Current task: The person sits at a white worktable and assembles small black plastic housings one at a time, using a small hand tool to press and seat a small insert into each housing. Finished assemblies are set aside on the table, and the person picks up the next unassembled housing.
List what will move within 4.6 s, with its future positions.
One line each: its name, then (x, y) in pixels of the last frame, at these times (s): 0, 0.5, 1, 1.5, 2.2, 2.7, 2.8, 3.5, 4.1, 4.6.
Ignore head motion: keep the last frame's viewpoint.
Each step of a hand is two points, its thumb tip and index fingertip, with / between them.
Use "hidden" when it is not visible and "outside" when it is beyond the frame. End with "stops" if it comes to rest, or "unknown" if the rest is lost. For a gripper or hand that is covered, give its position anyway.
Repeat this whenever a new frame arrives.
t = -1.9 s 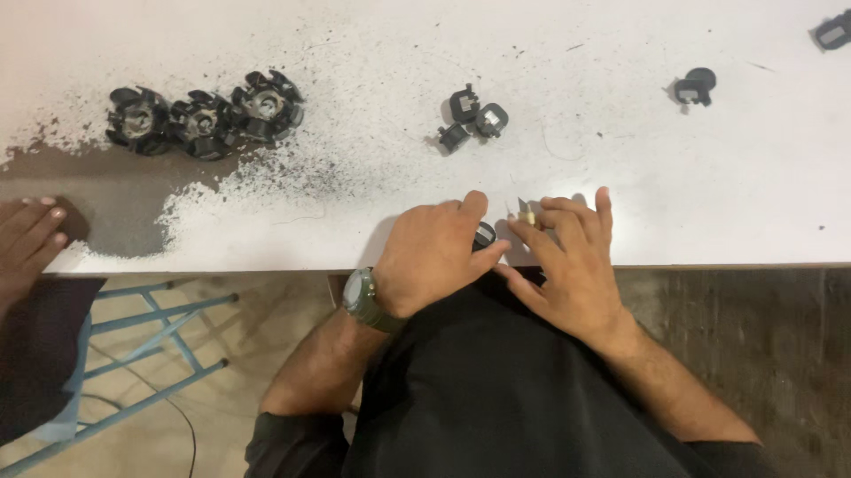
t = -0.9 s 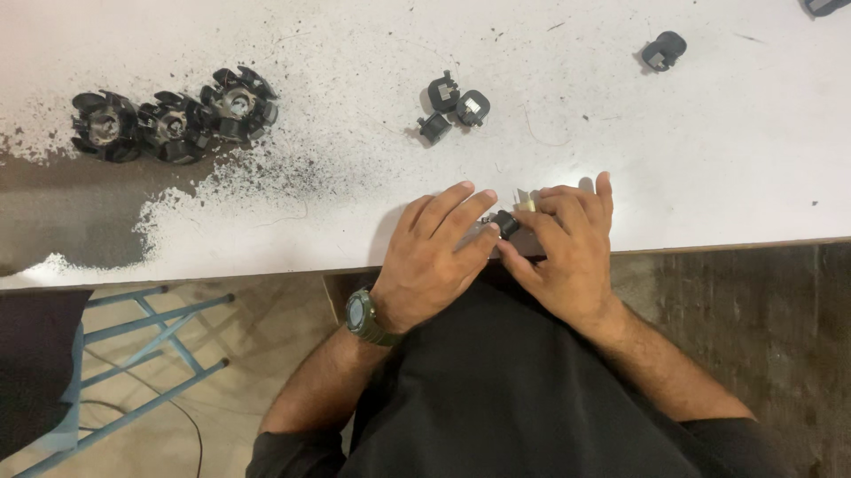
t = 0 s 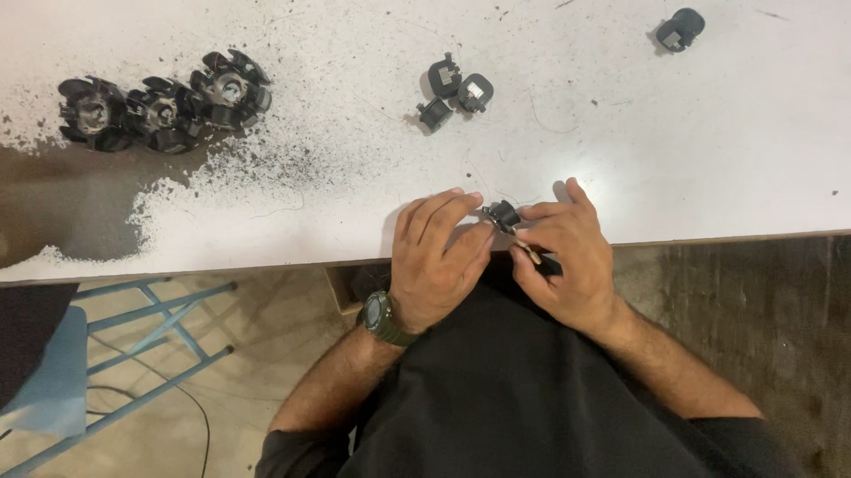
small hand tool with pointed blade and taped neck: (531, 254) (524, 251) (520, 253) (525, 263) (547, 190) (525, 194) (522, 196) (519, 200) (516, 200) (523, 200)
left hand: (486, 236)/(486, 224) (483, 236)/(484, 227) (484, 228)/(486, 222) (485, 232)/(485, 223) (475, 225)/(472, 199) (479, 225)/(473, 205) (485, 226)/(479, 204) (468, 227)/(466, 223) (480, 233)/(480, 227) (474, 228)/(468, 222)
right hand: (517, 248)/(524, 235) (512, 246)/(518, 236) (506, 247)/(511, 237) (509, 248)/(515, 248) (528, 228)/(526, 203) (503, 236)/(513, 207) (500, 237)/(511, 206) (498, 240)/(511, 212) (496, 244)/(508, 215) (503, 244)/(513, 213)

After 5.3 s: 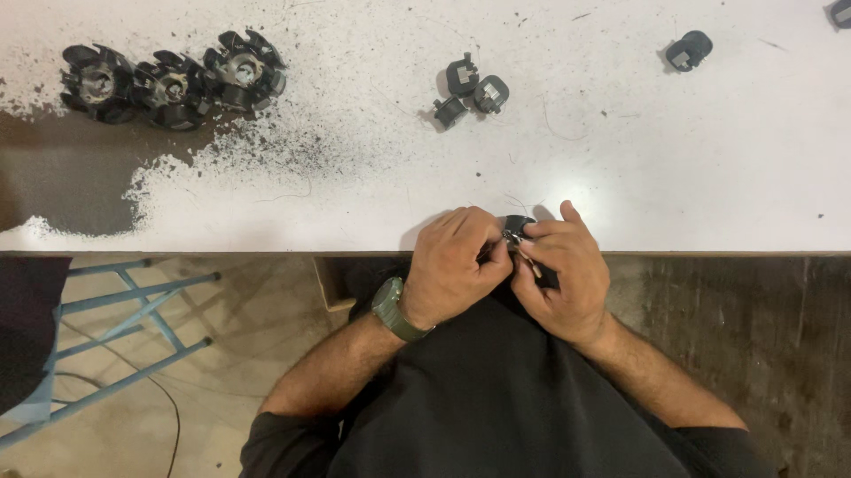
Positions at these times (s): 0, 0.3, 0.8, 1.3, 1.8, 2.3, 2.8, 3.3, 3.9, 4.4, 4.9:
small hand tool with pointed blade and taped neck: (531, 263) (537, 261) (554, 197) (526, 199) (531, 203) (528, 236) (523, 254) (522, 256) (525, 263) (530, 232) (525, 196)
small black plastic housing: (517, 230) (522, 225) (694, 59) stops
small black plastic housing: (449, 112) (449, 112) (451, 109) (503, 222) (505, 222) (504, 217) (505, 218) (505, 216) (504, 215) (509, 214) (504, 219)
left hand: (501, 244)/(489, 239) (502, 241)/(496, 238) (456, 133)/(443, 90) (489, 236)/(498, 197) (487, 238)/(497, 220) (487, 238)/(484, 220) (487, 237)/(488, 224) (491, 236)/(495, 228) (488, 235)/(489, 226) (485, 235)/(482, 221) (481, 223)/(481, 210)
right hand: (522, 255)/(527, 246) (529, 241)/(534, 235) (559, 216)/(548, 205) (507, 242)/(509, 204) (510, 240)/(519, 212) (518, 251)/(522, 241) (512, 247)/(518, 238) (509, 246)/(515, 238) (512, 247)/(518, 248) (528, 238)/(518, 233) (502, 239)/(511, 207)

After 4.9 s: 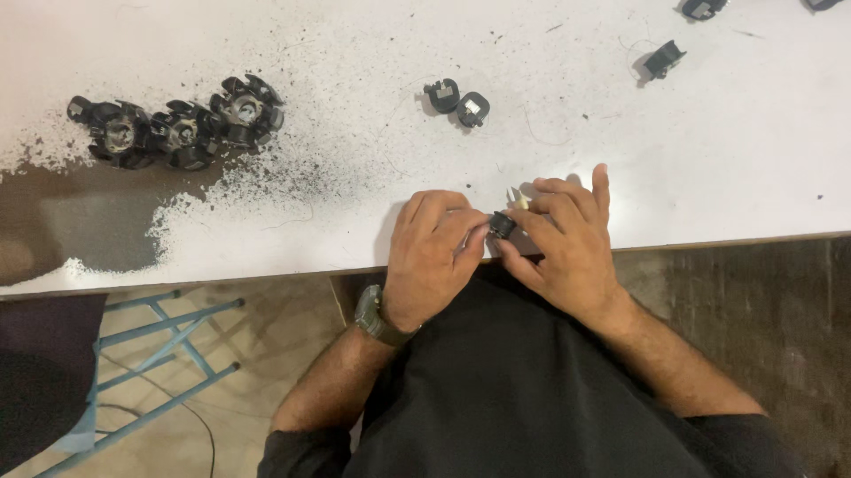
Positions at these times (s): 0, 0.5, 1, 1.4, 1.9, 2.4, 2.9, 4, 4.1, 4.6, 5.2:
small hand tool with pointed blade and taped neck: (523, 202) (517, 206) (521, 211) (535, 229) (531, 269) (621, 176) (537, 195) (557, 226) (545, 242) (539, 257) (533, 261)
small black plastic housing: (501, 226) (501, 230) (499, 232) (502, 232) (507, 237) (740, 52) stops
small black plastic housing: (472, 109) (472, 109) (472, 109) (472, 109) (472, 109) (467, 106) (513, 215) (518, 220) (518, 219) (509, 220) (504, 227)
left hand: (480, 232)/(479, 219) (485, 236)/(482, 224) (477, 235)/(471, 225) (481, 238)/(470, 236) (493, 248)/(483, 244) (445, 133)/(486, 91) (512, 228)/(498, 200) (500, 246)/(503, 223) (500, 241)/(504, 223) (498, 248)/(499, 236) (487, 252)/(490, 247)
right hand: (504, 245)/(510, 213) (497, 250)/(507, 220) (505, 253)/(509, 222) (521, 252)/(522, 236) (518, 264)/(522, 255) (618, 193)/(617, 184) (514, 240)/(522, 202) (537, 244)/(541, 233) (537, 249)/(542, 241) (527, 254)/(530, 241) (516, 256)/(519, 245)

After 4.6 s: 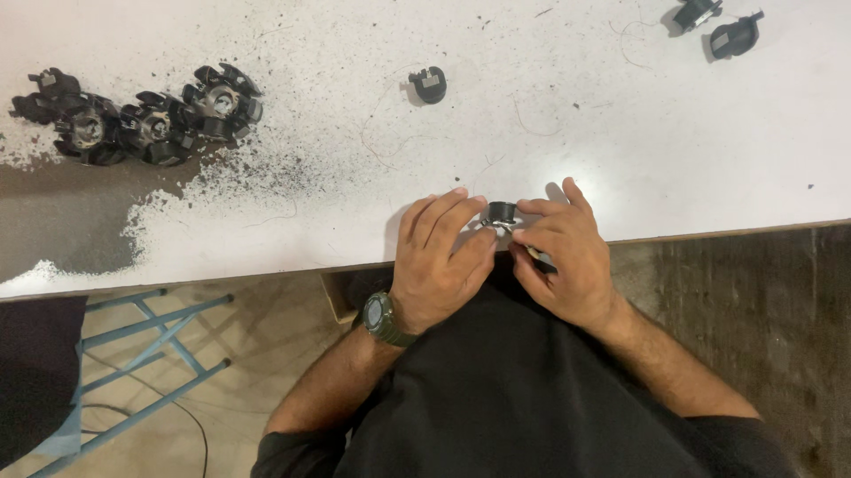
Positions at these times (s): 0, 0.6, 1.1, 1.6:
small hand tool with pointed blade and taped neck: (531, 250) (524, 254) (520, 259) (523, 268)
right hand: (518, 246)/(522, 234) (508, 249)/(510, 238) (504, 251)/(509, 241) (510, 255)/(516, 256)

